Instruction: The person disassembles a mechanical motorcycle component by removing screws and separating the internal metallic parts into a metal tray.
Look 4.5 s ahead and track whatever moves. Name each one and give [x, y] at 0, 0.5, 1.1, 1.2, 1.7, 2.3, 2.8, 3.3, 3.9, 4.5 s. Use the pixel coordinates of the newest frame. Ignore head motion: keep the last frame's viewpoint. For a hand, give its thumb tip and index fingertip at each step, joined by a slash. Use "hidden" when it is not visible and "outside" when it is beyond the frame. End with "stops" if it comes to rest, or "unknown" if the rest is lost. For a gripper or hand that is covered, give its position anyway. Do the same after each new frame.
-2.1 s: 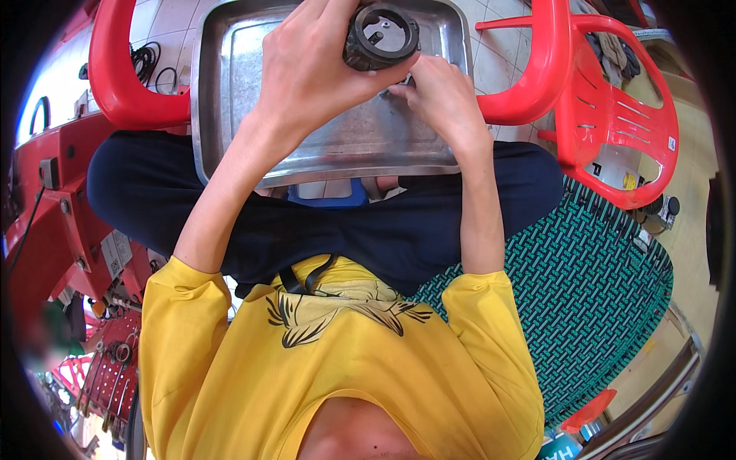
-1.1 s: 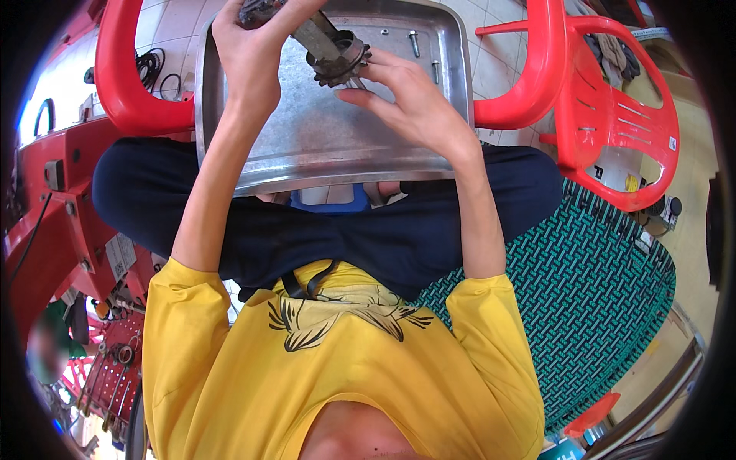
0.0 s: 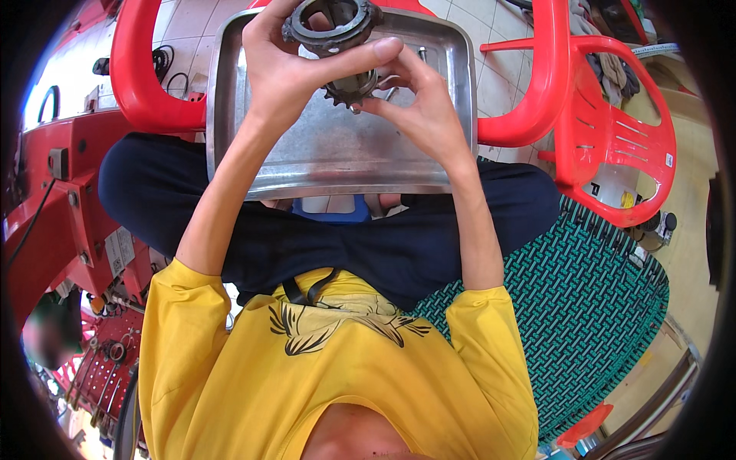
cylindrical metal cage with sprocket: [340, 46] [327, 53] [318, 54] [320, 53] [325, 64] [340, 59] [368, 91] [319, 84] [370, 64] [353, 40]
long steel bolt: [350, 74] [336, 59] [330, 62] [337, 68] [341, 74] hidden hidden [377, 116] [465, 89] [480, 71]
left hand: [382, 52]/[343, 11] [307, 10]/outside [316, 23]/outside [336, 40]/[334, 5] [343, 41]/[342, 7] [369, 78]/[371, 33] [410, 132]/[399, 88] [319, 85]/[292, 30] [335, 95]/[319, 11] [304, 62]/outside
right hand: [355, 101]/[365, 59] [340, 109]/[354, 89] [348, 105]/[362, 81] [346, 101]/[362, 64] [338, 118]/[357, 54] [344, 109]/[353, 57] [360, 104]/[360, 87] [378, 110]/[370, 133] [496, 103]/[499, 79] [528, 68]/[514, 66]

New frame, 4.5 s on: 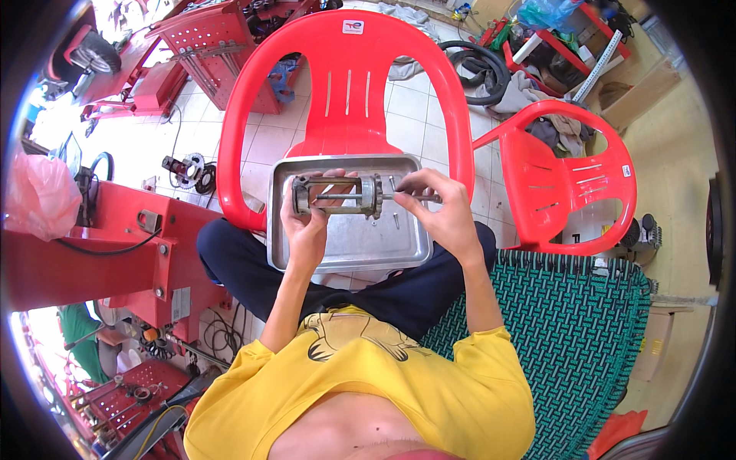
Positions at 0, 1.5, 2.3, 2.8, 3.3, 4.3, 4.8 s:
cylindrical metal cage with sprocket: [337, 195] [338, 211] [341, 210] [341, 216] [338, 211] [334, 213] [330, 214]
long steel bolt: [385, 197] [379, 217] [385, 215] [384, 221] [380, 217] stops
left hand: [321, 206]/[317, 173] [324, 218]/[326, 195] [332, 224]/[318, 198] [332, 226]/[319, 204] [328, 222]/[318, 200] [321, 221]/[313, 197] [314, 227]/[310, 195]
right hand: [401, 188]/[404, 187] [386, 220]/[391, 210] [393, 214]/[398, 199] [395, 209]/[398, 197] [386, 220]/[392, 204] [393, 211]/[396, 196] [385, 225]/[393, 197]

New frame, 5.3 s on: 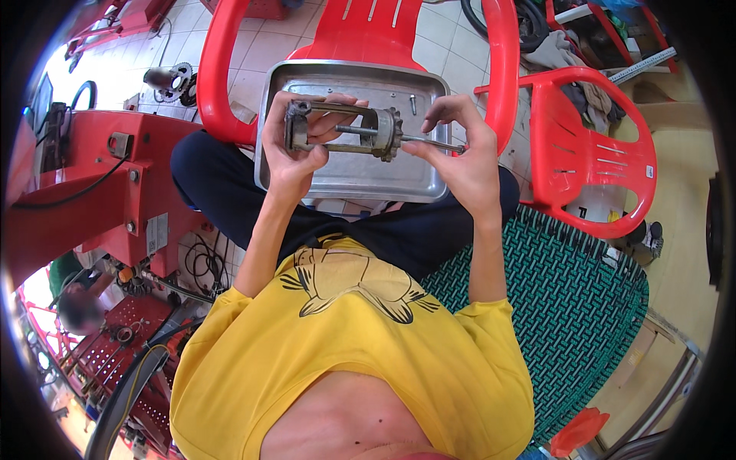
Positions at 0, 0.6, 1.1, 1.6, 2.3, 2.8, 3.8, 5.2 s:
cylindrical metal cage with sprocket: [344, 129] [350, 138] [344, 138] [347, 140] [328, 138] [336, 144] stops
long steel bolt: [403, 138] [405, 143] [365, 138] [398, 148] [379, 145] [388, 153] [359, 155] [363, 151]
left hand: [327, 145]/[316, 103] [370, 172]/[341, 110] [361, 166]/[328, 112] [363, 170]/[334, 111] [336, 164]/[311, 108] [348, 176]/[320, 112] [322, 172]/[310, 110] [338, 176]/[321, 110]
right hand: [411, 142]/[424, 111] [401, 148]/[404, 132] [387, 152]/[391, 135] [382, 155]/[394, 116] [375, 153]/[384, 116] [373, 159]/[381, 120] [391, 154]/[394, 144] [381, 165]/[385, 142]

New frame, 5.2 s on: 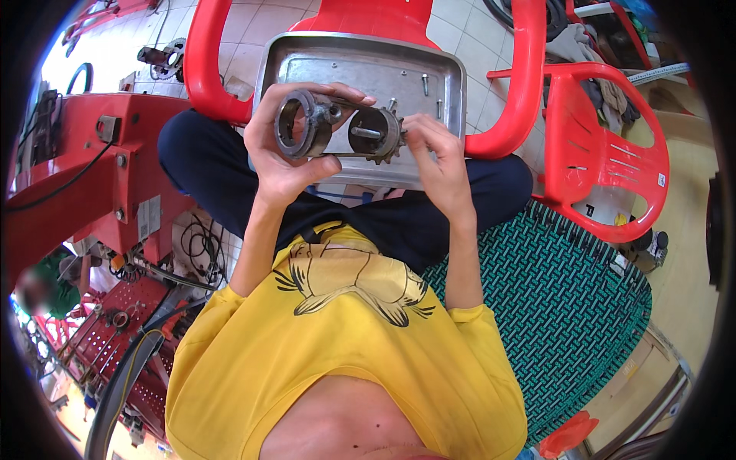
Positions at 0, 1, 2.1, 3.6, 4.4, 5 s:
cylindrical metal cage with sprocket: [338, 128] [341, 128] [330, 122] [331, 124] [323, 124] [333, 129]
long steel bolt: [370, 133] [372, 133] [363, 128] [367, 129] [395, 135] [402, 144]
left hand: [341, 167]/[324, 86] [344, 171]/[324, 86] [310, 148]/[304, 76] [329, 161]/[315, 78] [315, 155]/[302, 76] [340, 168]/[321, 82]
right hand: [390, 150]/[396, 126] [390, 150]/[393, 133] [385, 142]/[393, 124] [386, 135]/[387, 125] [382, 142]/[384, 132] [387, 147]/[394, 124]

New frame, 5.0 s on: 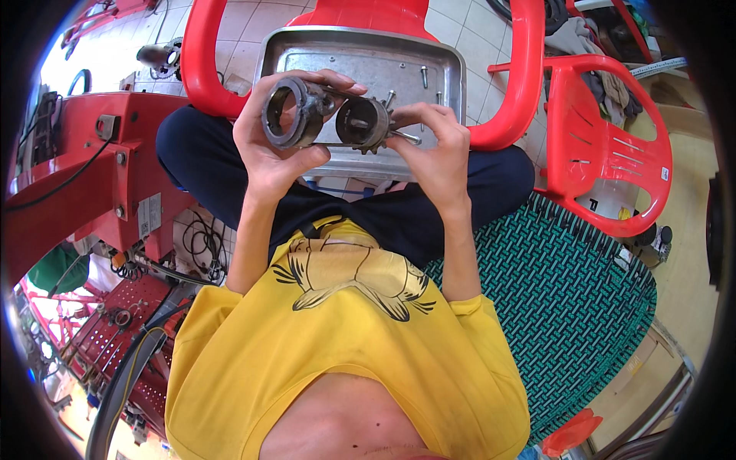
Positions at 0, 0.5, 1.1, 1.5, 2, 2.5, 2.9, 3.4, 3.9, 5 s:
cylindrical metal cage with sprocket: [325, 118] [330, 116] [315, 113] [316, 113] [321, 117] [327, 117] [329, 115] [316, 107] [288, 101] [317, 105]
long steel bolt: [399, 135] [403, 136] [402, 135] [408, 137] [399, 130] [396, 129] [400, 124] [391, 112] [361, 112] [397, 120]
left hand: [333, 157]/[313, 72] [329, 149]/[313, 73] [290, 129]/[296, 61] [300, 137]/[297, 65] [325, 149]/[306, 74] [330, 150]/[307, 72] [336, 147]/[310, 70] [322, 137]/[294, 67] [258, 120]/[261, 59] [326, 137]/[301, 63]
right hand: [384, 138]/[390, 114] [384, 136]/[390, 119] [383, 133]/[384, 124] [381, 137]/[384, 128] [388, 114]/[379, 117] [388, 121]/[389, 115] [385, 118]/[387, 112] [370, 111]/[371, 106] [356, 121]/[362, 117] [380, 124]/[388, 110]

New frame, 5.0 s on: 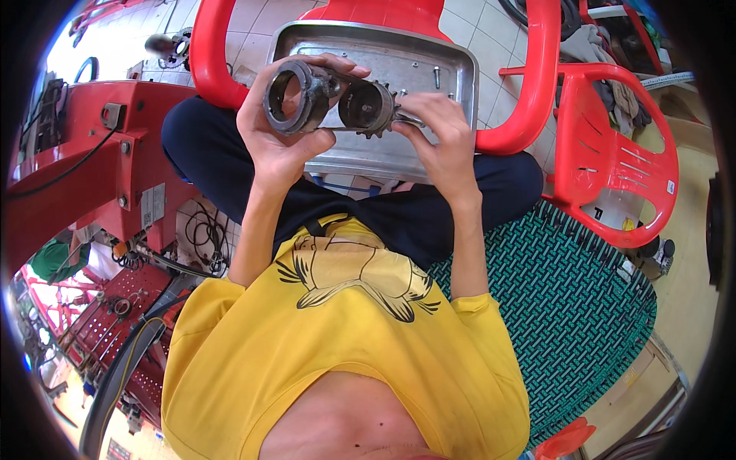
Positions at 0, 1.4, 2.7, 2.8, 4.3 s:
cylindrical metal cage with sprocket: [329, 102] [328, 107] [269, 85] [269, 85] [337, 111]
long steel bolt: [408, 120] [409, 127] [391, 116] [391, 115] [410, 121]
left hand: [337, 135]/[314, 58] [330, 136]/[310, 62] [212, 95]/[246, 48] [209, 98]/[244, 50] [350, 143]/[322, 66]
right hand: [391, 124]/[399, 109] [386, 123]/[400, 115] [409, 116]/[414, 117] [406, 114]/[409, 116] [391, 130]/[404, 110]

